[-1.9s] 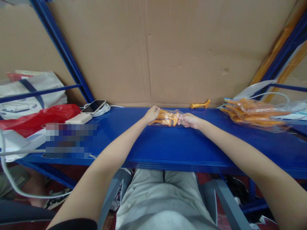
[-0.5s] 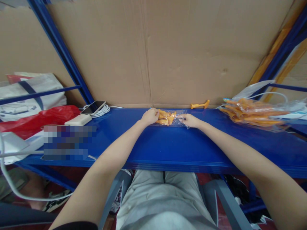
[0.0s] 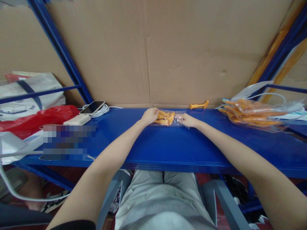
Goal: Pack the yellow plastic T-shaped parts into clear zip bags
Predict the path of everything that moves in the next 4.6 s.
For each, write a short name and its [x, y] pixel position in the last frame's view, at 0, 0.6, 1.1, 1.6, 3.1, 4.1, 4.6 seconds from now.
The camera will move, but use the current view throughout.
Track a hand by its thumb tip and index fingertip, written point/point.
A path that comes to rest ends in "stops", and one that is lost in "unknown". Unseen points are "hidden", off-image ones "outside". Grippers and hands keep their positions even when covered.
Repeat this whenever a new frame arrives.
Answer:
yellow plastic T-shaped part: [200, 105] [200, 105] [200, 105] [200, 105] [200, 107] [198, 110] [197, 111]
left hand: [157, 112]/[159, 112] [160, 112]/[162, 111] [158, 111]/[161, 111] [158, 112]/[160, 115] [151, 113]/[151, 111] stops
right hand: [177, 121]/[170, 120] [181, 119]/[178, 121] [177, 121]/[173, 121] [177, 119]/[178, 120] [195, 109]/[195, 106] [191, 110]/[192, 105] [192, 114]/[191, 109]

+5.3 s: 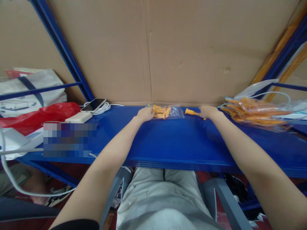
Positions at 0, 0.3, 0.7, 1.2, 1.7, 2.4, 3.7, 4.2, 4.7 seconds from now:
yellow plastic T-shaped part: [196, 114] [194, 113] [194, 110] [187, 105] [189, 105] [182, 111] [182, 110] [183, 113] [181, 111]
right hand: [196, 114]/[198, 111] [198, 116]/[197, 116] [200, 111]/[199, 108] [193, 107]/[192, 103] [195, 107]/[194, 104] [188, 112]/[188, 110] [185, 111]/[186, 109] [186, 110]/[187, 112] [188, 108]/[187, 109]

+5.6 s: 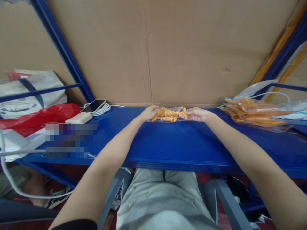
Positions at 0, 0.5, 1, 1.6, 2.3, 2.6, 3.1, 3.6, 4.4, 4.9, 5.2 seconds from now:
clear zip bag of yellow parts: [169, 114] [172, 116] [171, 117] [170, 116] [170, 115] [171, 115] [169, 119] [169, 122] [171, 123] [171, 125] [171, 126]
left hand: [158, 110]/[159, 108] [164, 113]/[167, 111] [165, 111]/[167, 112] [164, 110]/[167, 111] [160, 111]/[164, 111] [160, 111]/[163, 110] [163, 108]/[161, 116] [156, 109]/[157, 113] [159, 112]/[158, 109] [158, 116]/[158, 116] [158, 115]/[157, 112]
right hand: [183, 113]/[178, 112] [181, 113]/[179, 115] [177, 115]/[181, 115] [172, 107]/[176, 115] [177, 100]/[175, 109] [177, 101]/[179, 108] [182, 108]/[183, 110] [184, 111]/[190, 117] [180, 112]/[181, 111] [179, 113]/[177, 112] [176, 111]/[176, 112]

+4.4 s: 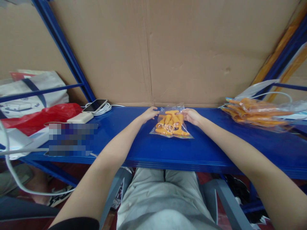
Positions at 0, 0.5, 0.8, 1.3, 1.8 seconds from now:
left hand: [160, 112]/[158, 109] [159, 116]/[158, 115] [158, 115]/[158, 112] stops

